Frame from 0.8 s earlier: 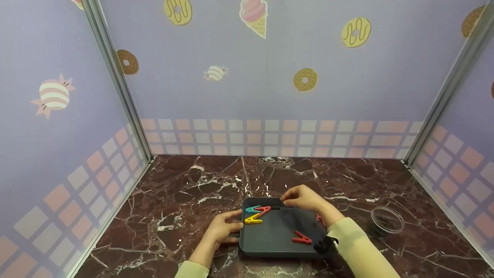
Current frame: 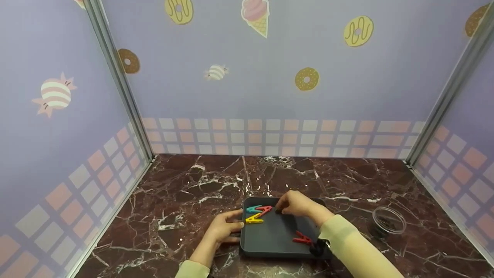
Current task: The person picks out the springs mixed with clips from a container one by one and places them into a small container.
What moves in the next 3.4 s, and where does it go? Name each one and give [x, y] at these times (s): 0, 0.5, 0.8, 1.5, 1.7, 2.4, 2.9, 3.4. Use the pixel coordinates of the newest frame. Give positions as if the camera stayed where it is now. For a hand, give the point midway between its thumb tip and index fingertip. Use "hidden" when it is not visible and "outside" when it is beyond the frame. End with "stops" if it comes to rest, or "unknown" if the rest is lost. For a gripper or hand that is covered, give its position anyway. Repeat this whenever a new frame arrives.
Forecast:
small dark metal spring: [278, 212] [282, 215] [282, 214] [290, 207] [293, 207] [317, 209] [342, 208] [370, 209]
right hand: [277, 207] [282, 212] [282, 210] [288, 205] [291, 205] [314, 208] [338, 206] [363, 206]

